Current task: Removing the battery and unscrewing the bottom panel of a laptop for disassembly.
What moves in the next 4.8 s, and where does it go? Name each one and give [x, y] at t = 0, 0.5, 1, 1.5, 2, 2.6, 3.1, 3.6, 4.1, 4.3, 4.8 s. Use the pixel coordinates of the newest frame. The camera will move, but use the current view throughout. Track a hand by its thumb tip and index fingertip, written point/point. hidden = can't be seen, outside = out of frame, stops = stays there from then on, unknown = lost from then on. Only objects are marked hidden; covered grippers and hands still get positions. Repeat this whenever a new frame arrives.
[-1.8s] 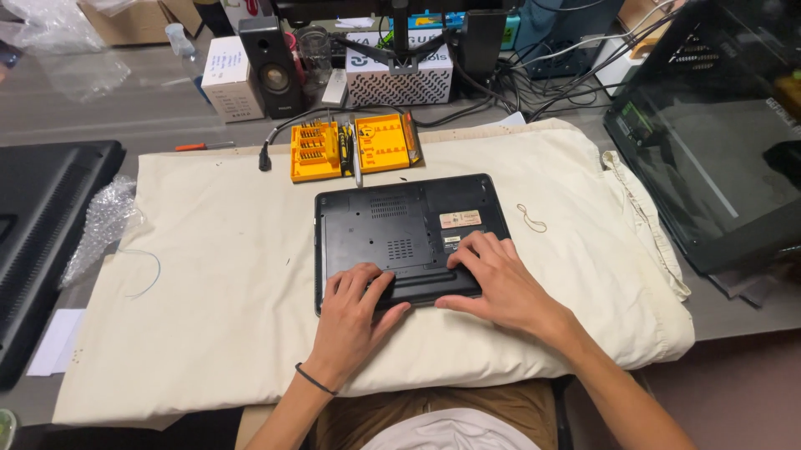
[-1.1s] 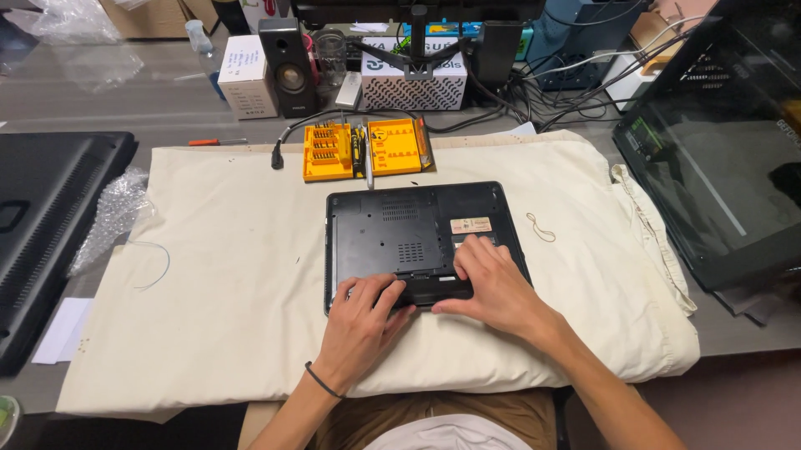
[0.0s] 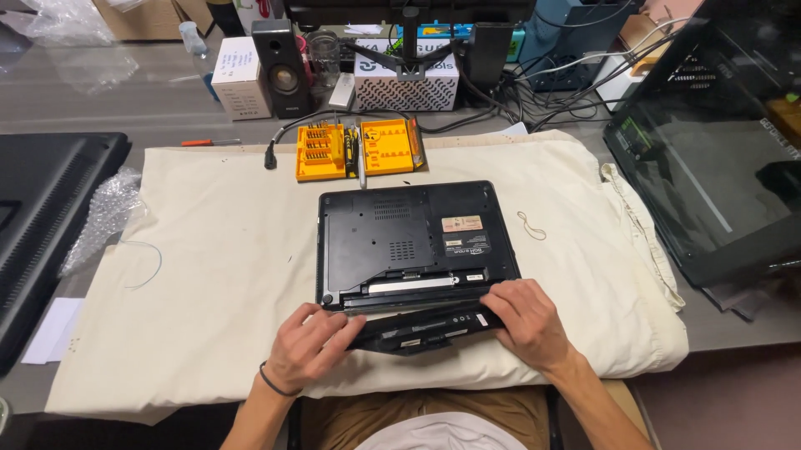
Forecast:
long black laptop battery: [423, 330] [550, 187] [562, 205] [573, 205] [580, 208] stops
black and yellow screwdriver: [349, 149] [349, 149] [349, 149] [349, 149] [349, 149] [349, 149] [349, 149] [348, 138] [364, 146] [401, 179] [432, 208]
small dark screwdriver bit: hidden hidden hidden hidden hidden hidden hidden hidden hidden [406, 152] [430, 176]
left hand: [336, 323]/[356, 317] [327, 281]/[316, 311] [326, 280]/[316, 312] [322, 277]/[315, 303] [344, 287]/[327, 250] [354, 276]/[333, 235] [347, 175]/[343, 167] [344, 159]/[341, 169] [366, 180]/[359, 176] [391, 210]/[387, 216] [425, 247]/[423, 246]
right hand: [501, 307]/[487, 300] [584, 242]/[592, 210] [569, 244]/[592, 223] [578, 246]/[603, 229] [534, 262]/[538, 232] [494, 283]/[499, 235] [498, 250]/[501, 231] [500, 248]/[501, 228] [500, 250]/[501, 230] [501, 244]/[495, 232] [434, 227]/[432, 219]

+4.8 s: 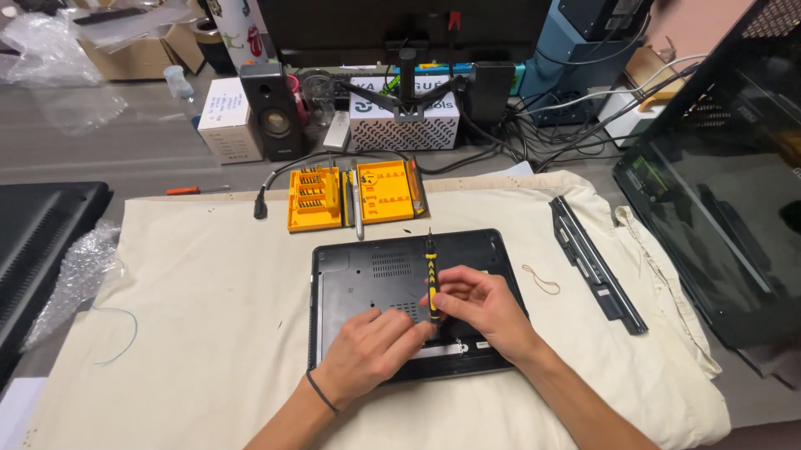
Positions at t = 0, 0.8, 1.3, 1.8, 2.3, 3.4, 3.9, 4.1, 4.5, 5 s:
black and yellow screwdriver: [432, 280] [425, 278] [424, 280] [423, 285] [424, 282] [443, 264] [440, 268] stops
small dark screwdriver bit: [429, 231] [396, 258] hidden hidden hidden [296, 262] stops
left hand: [425, 329]/[422, 325] [395, 279]/[389, 239] [398, 273]/[400, 268] [397, 278]/[392, 284] [396, 264]/[376, 291] [274, 237]/[278, 237] [291, 203]/[292, 190] [292, 189]/[298, 180] [306, 190]/[306, 182] [309, 190]/[312, 185]
right hand: [434, 299]/[432, 289] [438, 283]/[419, 277] [432, 282]/[418, 284] [426, 288]/[420, 290] [425, 284]/[423, 276] [440, 272]/[446, 263] [435, 274]/[438, 266] stops

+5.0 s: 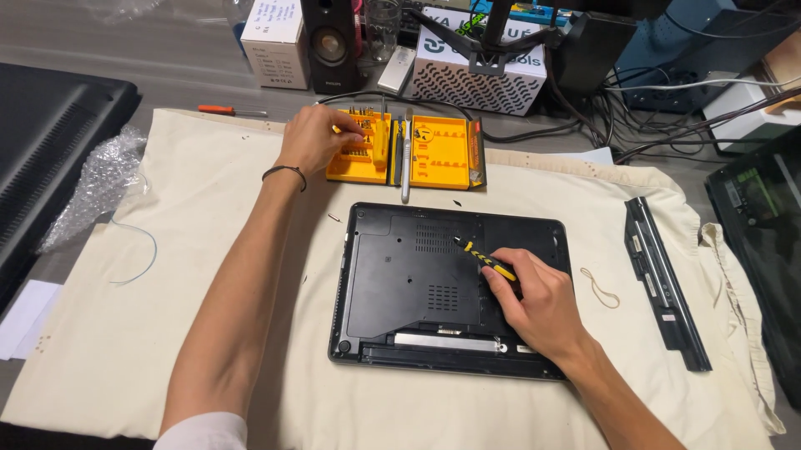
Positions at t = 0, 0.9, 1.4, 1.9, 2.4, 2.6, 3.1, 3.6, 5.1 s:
left hand: [358, 138]/[362, 133] [358, 138]/[363, 136] [359, 124]/[357, 123] [316, 143]/[323, 129] [349, 147]/[350, 137] [357, 125]/[359, 117] [365, 136]/[367, 130] [359, 142]/[360, 137] [460, 255]/[454, 227]

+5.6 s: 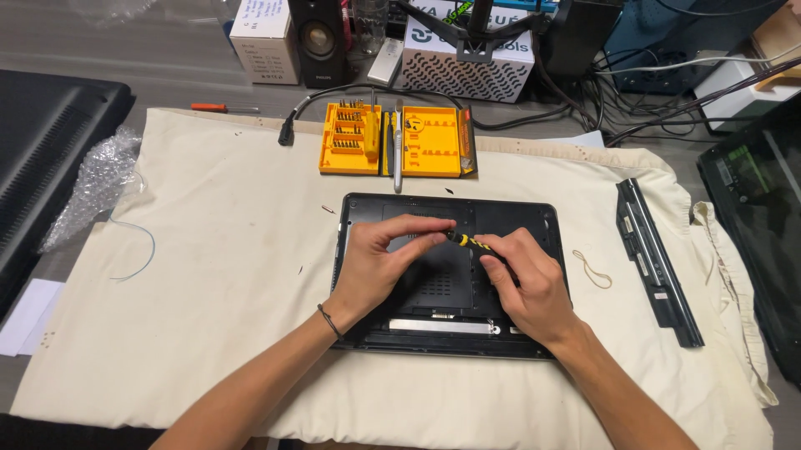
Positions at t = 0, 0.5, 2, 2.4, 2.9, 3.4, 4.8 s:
black and yellow screwdriver: [484, 247] [486, 252] [468, 262] [474, 256] [561, 246] [510, 263] [489, 265]
small metal screwdriver bit: [444, 233] hidden hidden hidden hidden [480, 278] hidden
left hand: [443, 240]/[451, 219] [451, 251]/[456, 232] [446, 255]/[429, 253] [444, 252]/[432, 249] [415, 225]/[408, 229] [419, 233]/[417, 227] [373, 188]/[408, 203]
right hand: [487, 254]/[478, 240] [492, 251]/[481, 256] [471, 263]/[470, 267] [473, 262]/[471, 255] [539, 231]/[539, 249] [494, 263]/[501, 260] [475, 279]/[469, 237]

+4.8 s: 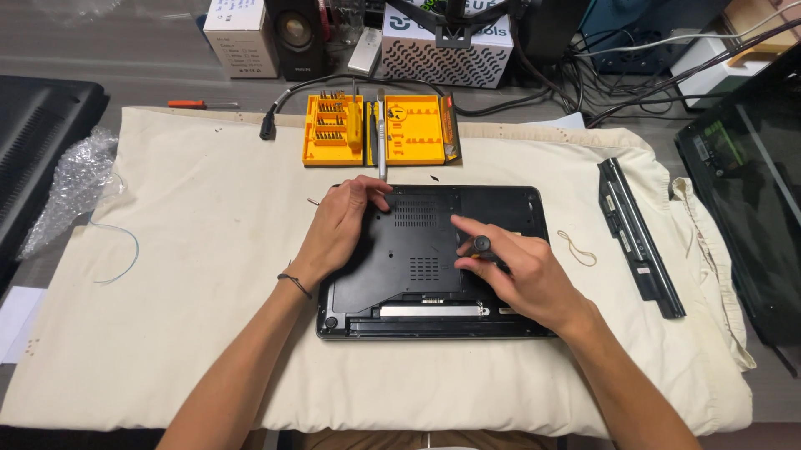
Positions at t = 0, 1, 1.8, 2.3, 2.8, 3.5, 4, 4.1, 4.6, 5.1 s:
left hand: [355, 176]/[392, 190] [367, 183]/[395, 196] [375, 190]/[394, 200] [388, 201]/[396, 204] stops
right hand: [462, 261]/[453, 220] [469, 255]/[460, 220] [463, 253]/[459, 215] [478, 249]/[491, 230] [477, 252]/[496, 229] [477, 248]/[500, 227] [482, 247]/[500, 226] [479, 250]/[497, 228] [482, 247]/[507, 230] [492, 239]/[511, 229]

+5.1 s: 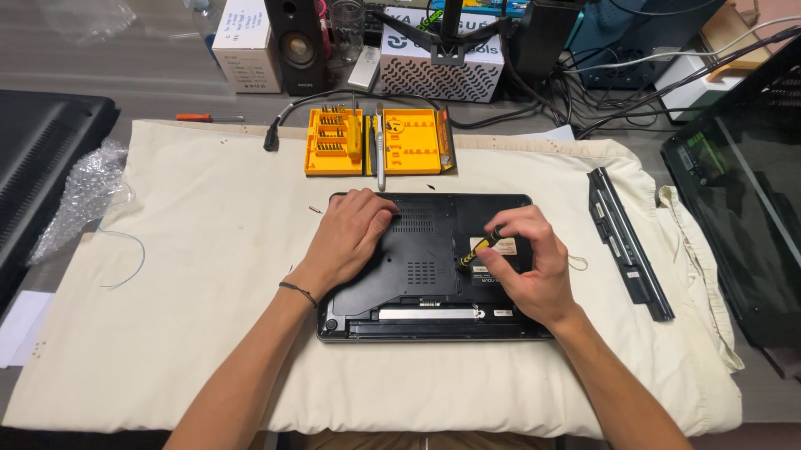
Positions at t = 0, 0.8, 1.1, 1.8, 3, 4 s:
right hand: [486, 243]/[504, 233] [472, 254]/[487, 236] [476, 253]/[487, 235] [481, 247]/[499, 228] stops

